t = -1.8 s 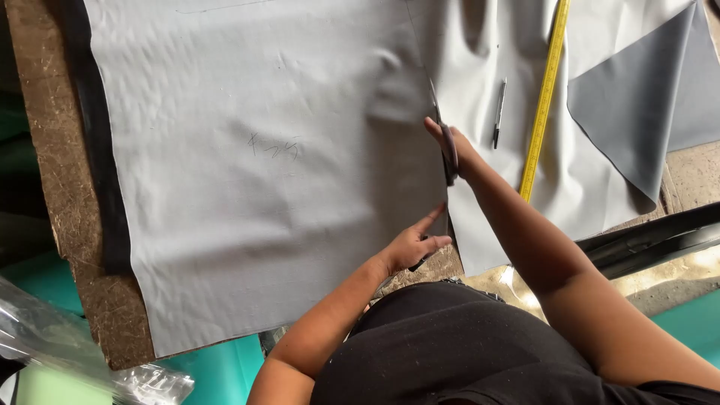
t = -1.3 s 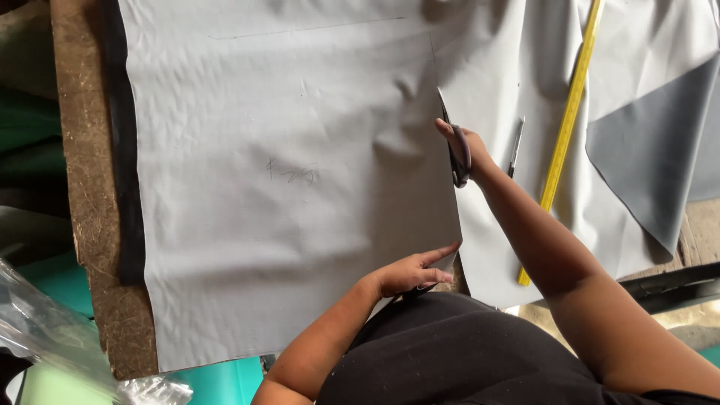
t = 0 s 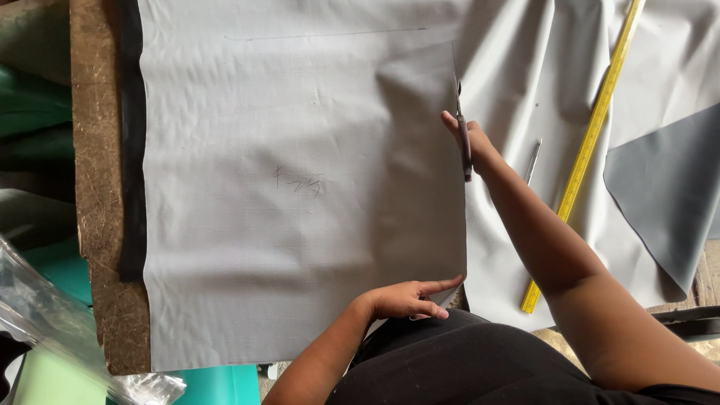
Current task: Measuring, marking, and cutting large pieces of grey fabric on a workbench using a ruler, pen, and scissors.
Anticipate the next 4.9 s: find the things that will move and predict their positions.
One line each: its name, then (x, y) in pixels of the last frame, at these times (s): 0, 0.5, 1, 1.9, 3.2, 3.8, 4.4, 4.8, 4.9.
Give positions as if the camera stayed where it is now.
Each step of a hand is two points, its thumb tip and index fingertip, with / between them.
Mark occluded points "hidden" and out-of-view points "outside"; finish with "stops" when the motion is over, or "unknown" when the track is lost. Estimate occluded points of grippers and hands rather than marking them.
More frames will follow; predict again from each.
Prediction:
scissors with maroon handles: (464, 137) (466, 120) (466, 103) (477, 61) (499, 18) (449, 18) (371, 18) (299, 18) (277, 17)
rectangular grey fabric panel: (304, 200) (306, 202) (309, 200) (302, 195) (294, 190) stops
left hand: (446, 314)/(460, 280) (445, 315)/(460, 279) (442, 316)/(456, 278) (416, 320)/(411, 276) (448, 101)/(449, 81) (451, 99)/(452, 79) (453, 101)/(453, 81) (454, 102)/(455, 81) (457, 101)/(459, 79)
right hand: (441, 112)/(455, 137) (442, 95)/(457, 121) (448, 77)/(456, 101) (455, 40)/(461, 68) (476, 49)/(478, 50) (432, 49)/(440, 48) (369, 50)/(378, 46) (307, 49)/(322, 39) (289, 48)/(302, 40)

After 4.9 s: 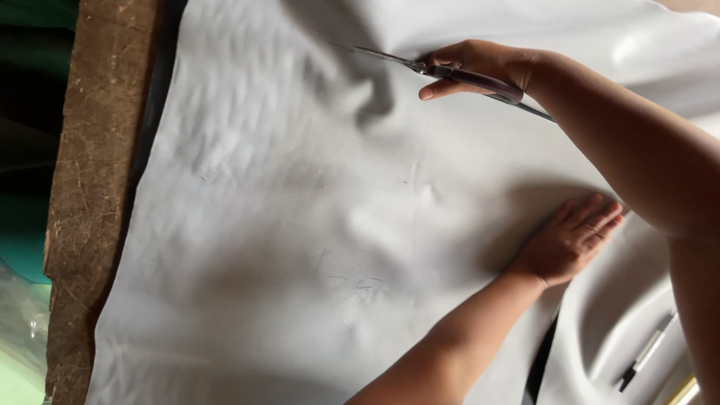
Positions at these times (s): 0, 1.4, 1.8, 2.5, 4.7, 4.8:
scissors with maroon handles: (444, 73) (614, 331) (644, 367) stops
rectangular grey fabric panel: (351, 270) (351, 270) (344, 277) (376, 254) hidden hidden
large grey fabric sheet: (636, 276) (636, 276) (636, 276) (636, 276) (619, 245) (610, 236)
left hand: (602, 238)/(623, 218) (128, 385)/(80, 388) outside (235, 266)/(161, 245) (525, 334)/(498, 317) (528, 325)/(496, 310)
right hand: (421, 98)/(441, 88) (602, 342)/(631, 318) outside outside/(542, 395) outside outside

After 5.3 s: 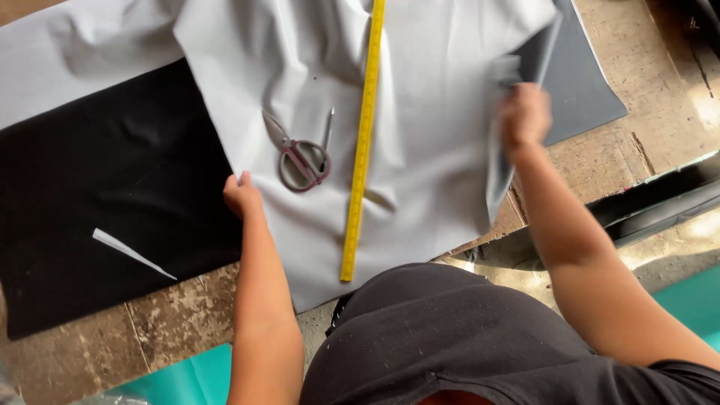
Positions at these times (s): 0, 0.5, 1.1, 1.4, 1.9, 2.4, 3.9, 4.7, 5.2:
scissors with maroon handles: (298, 160) (298, 160) (298, 160) (298, 160) (298, 160) (298, 160) (303, 202) (475, 90) (707, 14)
ballpoint pen: (327, 137) (327, 137) (327, 137) (313, 152) (347, 104) (330, 121) (399, 95) (511, 100) (690, 38)
large grey fabric sheet: (377, 113) (399, 125) (393, 128) (398, 128) (367, 129) (353, 117) (342, 99) stops
left hand: (244, 173)/(241, 174) (263, 198)/(251, 196) (252, 186)/(230, 178) (252, 216)/(231, 209) (197, 129)/(166, 115) (168, 84)/(156, 78) (313, 220)/(297, 223) (451, 128)/(427, 109) (427, 174)/(425, 162)
right hand: (512, 101)/(517, 94) (485, 149)/(487, 146) (445, 97)/(433, 85) (338, 136)/(334, 136) (383, 106)/(381, 102) (332, 130)/(330, 131) (387, 111)/(390, 114) (457, 100)/(447, 118) (670, 29)/(685, 34)

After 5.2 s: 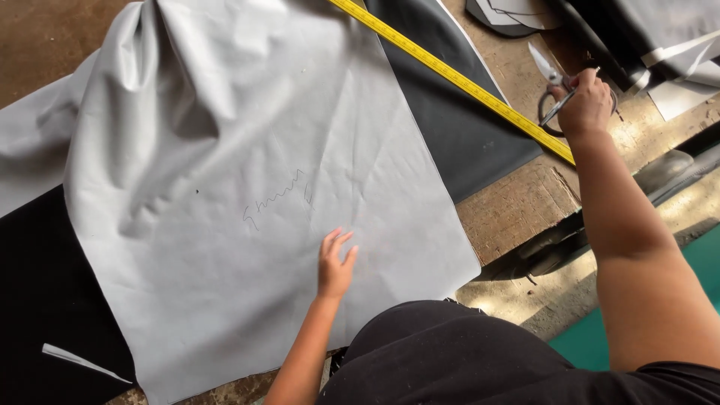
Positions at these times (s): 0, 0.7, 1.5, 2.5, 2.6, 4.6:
scissors with maroon handles: (562, 92) (545, 130) stops
ballpoint pen: (566, 99) (489, 185) (419, 224) (420, 248) (410, 202) (374, 210)
long yellow ruler: (452, 75) (395, 158) (323, 267) (326, 252) (294, 218) (315, 224)
large grey fabric sheet: (264, 180) (267, 194) (258, 204) (258, 204) (258, 204) hidden
left hand: (354, 247)/(351, 234) (160, 321)/(147, 317) (141, 327)/(125, 321) (146, 307)/(129, 304) (127, 271)/(109, 266) unknown
right hand: (554, 83)/(569, 86) (457, 186)/(475, 169) (403, 224)/(406, 216) (395, 232)/(395, 227) (387, 190)/(386, 189) (353, 203)/(359, 195)

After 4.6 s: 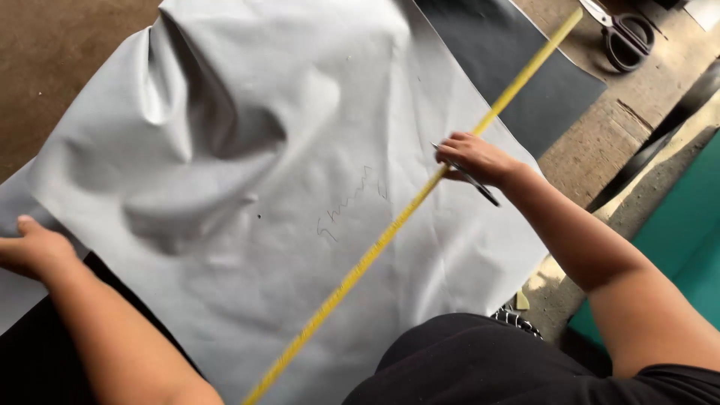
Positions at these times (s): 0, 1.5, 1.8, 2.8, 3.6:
ballpoint pen: (467, 175) (565, 301) (590, 284) (578, 293) (654, 271)
long yellow ruler: (414, 206) (469, 202) (485, 229) (481, 217) (460, 201)
right hand: (439, 175)/(446, 165) (547, 273)/(542, 281) (534, 278)/(548, 273) (530, 280)/(547, 271) (627, 234)/(627, 228)

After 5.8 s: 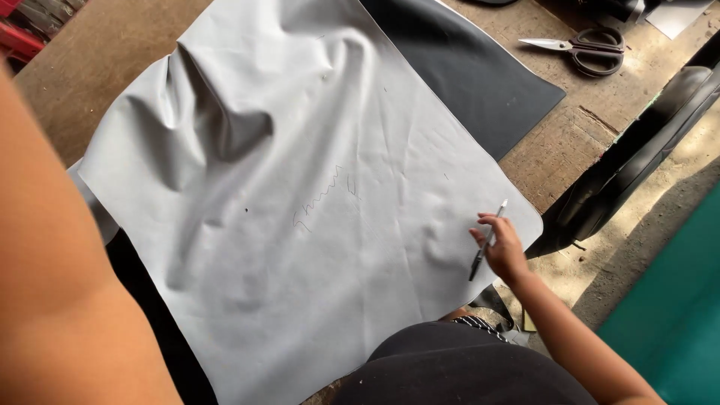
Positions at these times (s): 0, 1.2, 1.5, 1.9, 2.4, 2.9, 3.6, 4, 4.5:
ballpoint pen: (487, 241) (473, 243) (473, 242) (474, 242) (473, 240) (453, 246) (535, 304) (532, 297) (553, 197)
long yellow ruler: hidden (237, 211) (239, 210) (240, 210) (271, 182) (344, 122) (421, 153) (422, 159) (426, 162)
left hand: outside (291, 165)/(285, 185) (293, 164)/(286, 184) (295, 164)/(289, 184) (293, 158)/(290, 165) (278, 40)/(284, 62) (414, 137)/(375, 101) stops
right hand: (471, 229)/(480, 223) (457, 232)/(466, 226) (459, 231)/(466, 226) (460, 231)/(467, 226) (459, 228)/(467, 223) (428, 237)/(453, 212) (519, 287)/(531, 282) (512, 286)/(522, 283) (530, 176)/(534, 174)

